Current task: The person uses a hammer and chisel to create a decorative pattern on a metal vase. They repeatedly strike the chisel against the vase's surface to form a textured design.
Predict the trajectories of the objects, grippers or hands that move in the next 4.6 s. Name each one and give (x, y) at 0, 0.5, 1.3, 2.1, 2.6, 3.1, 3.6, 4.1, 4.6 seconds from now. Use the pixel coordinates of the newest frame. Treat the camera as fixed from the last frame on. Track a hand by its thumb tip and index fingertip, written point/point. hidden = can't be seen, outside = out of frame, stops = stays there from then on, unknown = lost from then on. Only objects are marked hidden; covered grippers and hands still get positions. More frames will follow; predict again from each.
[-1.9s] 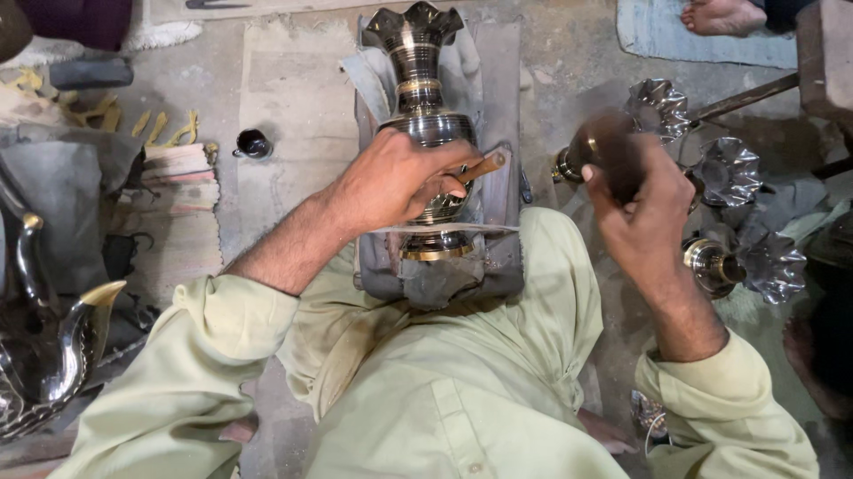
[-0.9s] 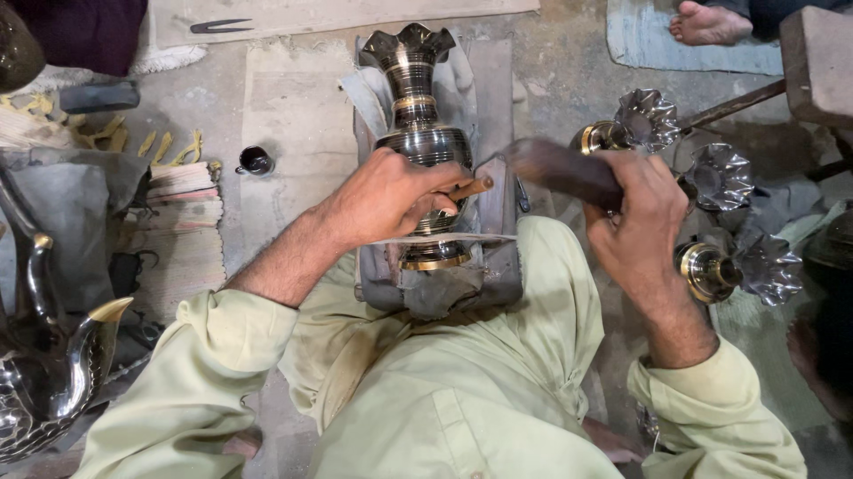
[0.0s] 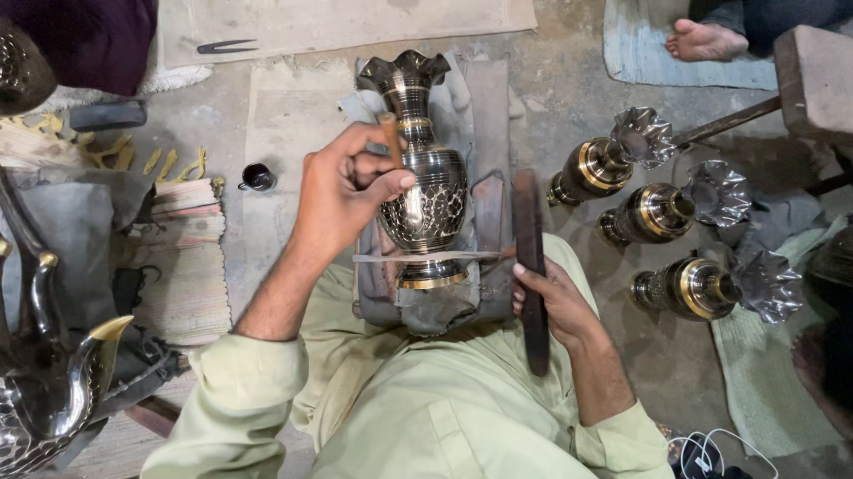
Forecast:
small chisel with brown handle: (392, 142) (451, 148) (445, 154) (452, 153) (446, 147) (417, 144) (422, 148) stops
dark wooden mallet stick: (532, 269) (565, 179) (577, 123) (579, 136) (609, 111) (556, 142) (523, 81) (540, 68) (570, 84)
left hand: (409, 174)/(399, 146) (442, 178)/(443, 136) (434, 174)/(439, 139) (436, 175)/(449, 142) (440, 171)/(442, 133) (434, 165)/(414, 129) (436, 167)/(413, 136) (434, 169)/(409, 135) (438, 171)/(415, 139)
right hand: (516, 268)/(505, 251) (538, 206)/(550, 189) (565, 152)/(582, 130) (571, 161)/(591, 142) (585, 155)/(595, 121) (546, 164)/(557, 140) (536, 106)/(534, 79) (560, 91)/(553, 66) (554, 96)/(558, 68)

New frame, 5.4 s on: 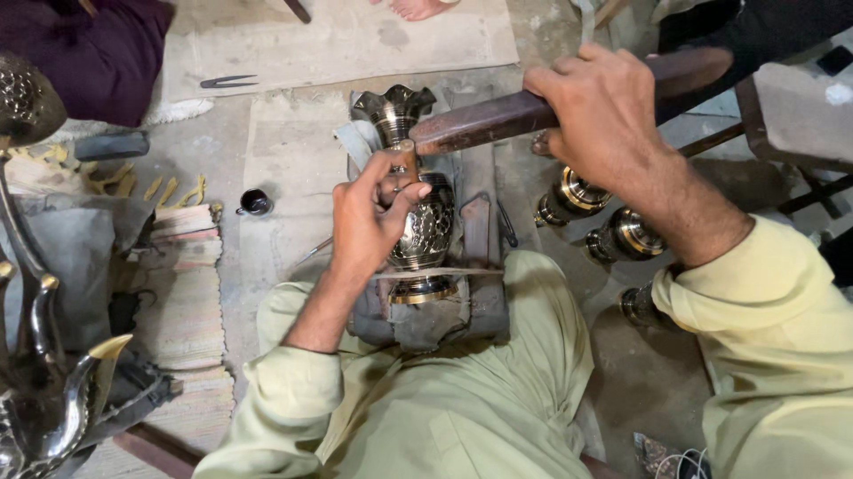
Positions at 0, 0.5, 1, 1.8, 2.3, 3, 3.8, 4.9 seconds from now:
small chisel with brown handle: (411, 164) (430, 168) (432, 171) (436, 169) (436, 164) (418, 173) (430, 177) (434, 183)
dark wooden mallet stick: (566, 102) (544, 121) (554, 133) (558, 111) (566, 131) (539, 161) (551, 150) (547, 149)
left hand: (427, 181)/(409, 157) (434, 195)/(420, 157) (432, 197)/(424, 165) (436, 194)/(427, 157) (435, 195)/(425, 155) (409, 199)/(414, 160) (424, 198)/(427, 165) (401, 198)/(426, 172)
right hand: (543, 137)/(545, 94) (542, 142)/(552, 112) (546, 149)/(548, 124) (555, 147)/(557, 115) (551, 147)/(568, 117) (534, 189)/(546, 168) (554, 166)/(551, 138) (550, 167)/(562, 141)

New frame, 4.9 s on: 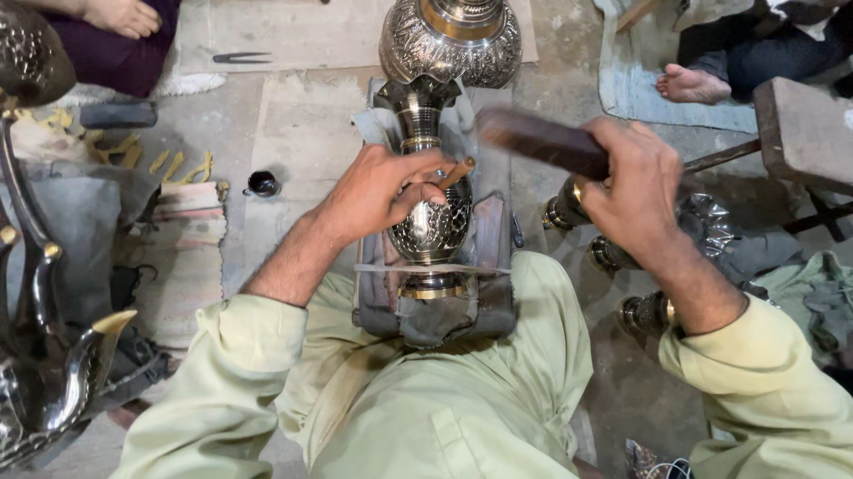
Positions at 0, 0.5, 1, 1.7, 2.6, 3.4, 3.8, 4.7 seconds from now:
small chisel with brown handle: (453, 176) (450, 167) (452, 151) (495, 173) (493, 175) (494, 167) (504, 174) (500, 177)
dark wooden mallet stick: (570, 150) (602, 136) (547, 185) (562, 185) (596, 176) (581, 210) (552, 202) (591, 191)
left hand: (418, 189)/(447, 164) (442, 189)/(451, 151) (456, 181)/(454, 141) (480, 201)/(491, 167) (473, 201)/(490, 171) (482, 195)/(492, 161) (486, 203)/(500, 168) (481, 204)/(497, 172)
right hand: (572, 169)/(587, 143) (578, 159)/(597, 131) (532, 227)/(538, 209) (558, 204)/(574, 191) (558, 208)/(573, 197) (574, 226)/(582, 194) (533, 234)/(541, 221) (553, 210)/(571, 200)

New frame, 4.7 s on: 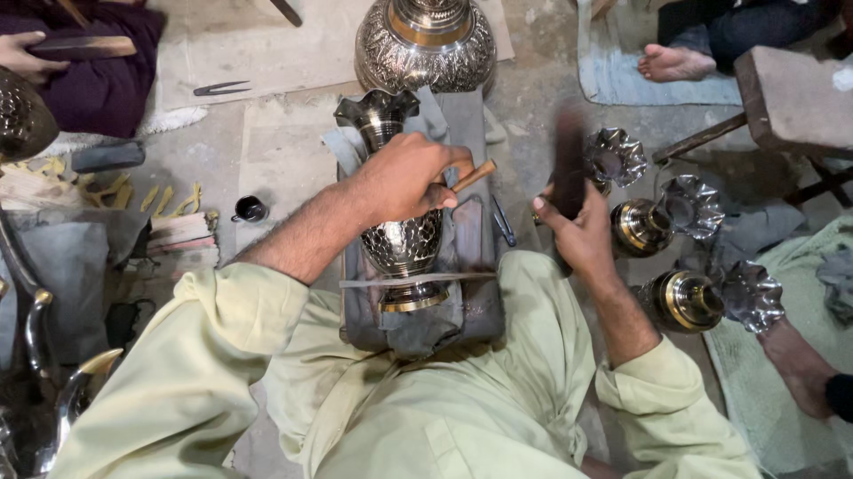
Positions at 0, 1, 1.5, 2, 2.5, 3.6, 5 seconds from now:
small chisel with brown handle: (472, 177) (473, 181) (469, 178) (469, 192) (473, 193) (467, 198) (463, 200)
dark wooden mallet stick: (569, 180) (557, 196) (566, 183) (530, 249) (541, 235) (540, 236) (526, 256)
left hand: (456, 206)/(468, 173) (454, 208)/(463, 182) (453, 207)/(460, 177) (453, 216)/(465, 187) (455, 217)/(466, 189) (439, 211)/(465, 189) (449, 218)/(459, 194)
right hand: (534, 202)/(551, 190) (540, 218)/(554, 197) (543, 207)/(558, 190) (512, 268)/(513, 249) (531, 250)/(553, 225) (529, 250)/(550, 218) (509, 269)/(529, 249)

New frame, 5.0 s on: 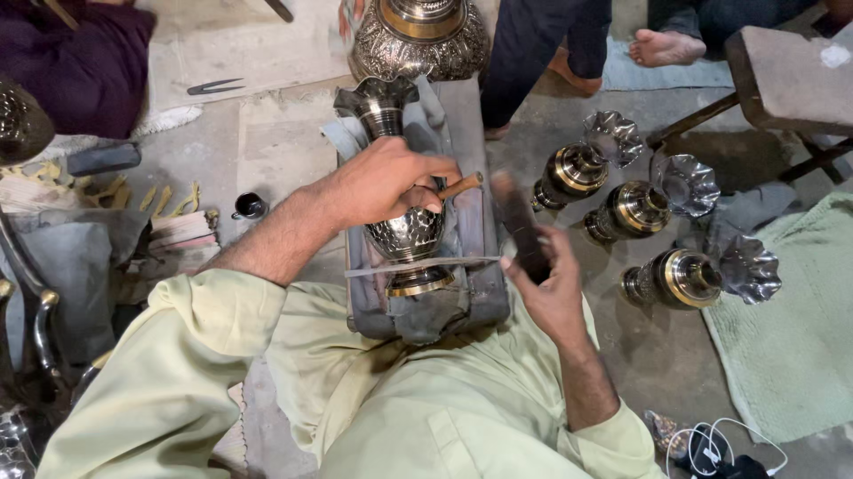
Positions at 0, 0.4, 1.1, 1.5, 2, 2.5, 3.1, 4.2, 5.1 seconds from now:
small chisel with brown handle: (458, 188) (461, 188) (456, 202) (456, 202) (455, 197) (460, 195) (463, 196) (434, 193) (431, 203)
dark wooden mallet stick: (525, 242) (552, 228) (564, 232) (567, 231) (548, 234) (552, 224) (546, 229) (538, 176) (572, 176)
left hand: (445, 206)/(454, 181) (445, 212)/(455, 184) (438, 217)/(456, 186) (438, 216)/(454, 188) (435, 215)/(453, 185) (442, 212)/(457, 183) (438, 211)/(451, 189) (404, 207)/(429, 182) (400, 209)/(428, 189)
right hand: (508, 256)/(528, 236) (532, 249)/(555, 217) (531, 247)/(552, 218) (534, 245)/(562, 215) (538, 248)/(556, 215) (546, 244)/(568, 214) (549, 248)/(563, 214) (541, 191)/(553, 162) (551, 192)/(564, 159)

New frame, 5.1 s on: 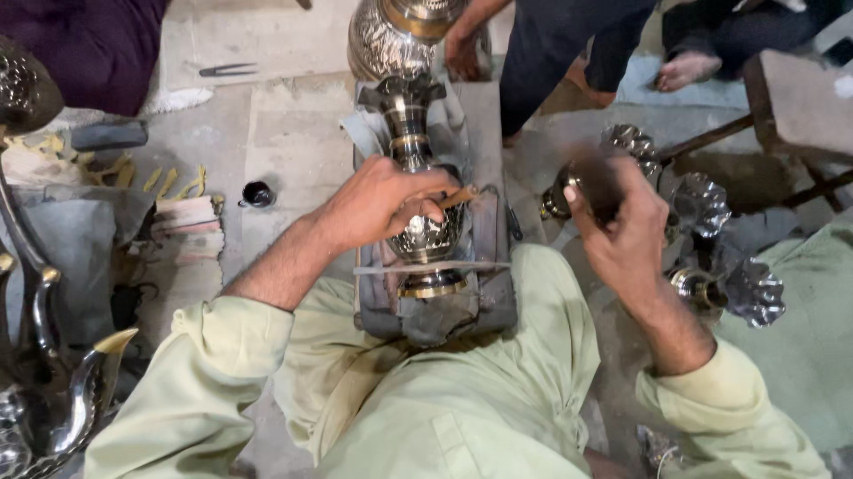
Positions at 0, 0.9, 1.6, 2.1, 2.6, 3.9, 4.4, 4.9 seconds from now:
small chisel with brown handle: (453, 200) (453, 183) (439, 192) (441, 199) (440, 207) (445, 193) (419, 196) (409, 196)
dark wooden mallet stick: (600, 186) (597, 209) (559, 167) (567, 173) (579, 160) (581, 181) (545, 191) (561, 156)
left hand: (420, 202)/(451, 185) (425, 195)/(456, 167) (412, 206)/(434, 174) (413, 212)/(436, 187) (407, 212)/(436, 189) (415, 209)/(437, 183) (423, 216)/(426, 183) (399, 214)/(416, 187)
right hand: (577, 200)/(594, 168) (588, 228)/(579, 188) (576, 191)/(571, 154) (570, 186)/(567, 151) (565, 178)/(585, 148) (583, 195)/(583, 156) (542, 214)/(556, 193) (556, 167)/(545, 133)

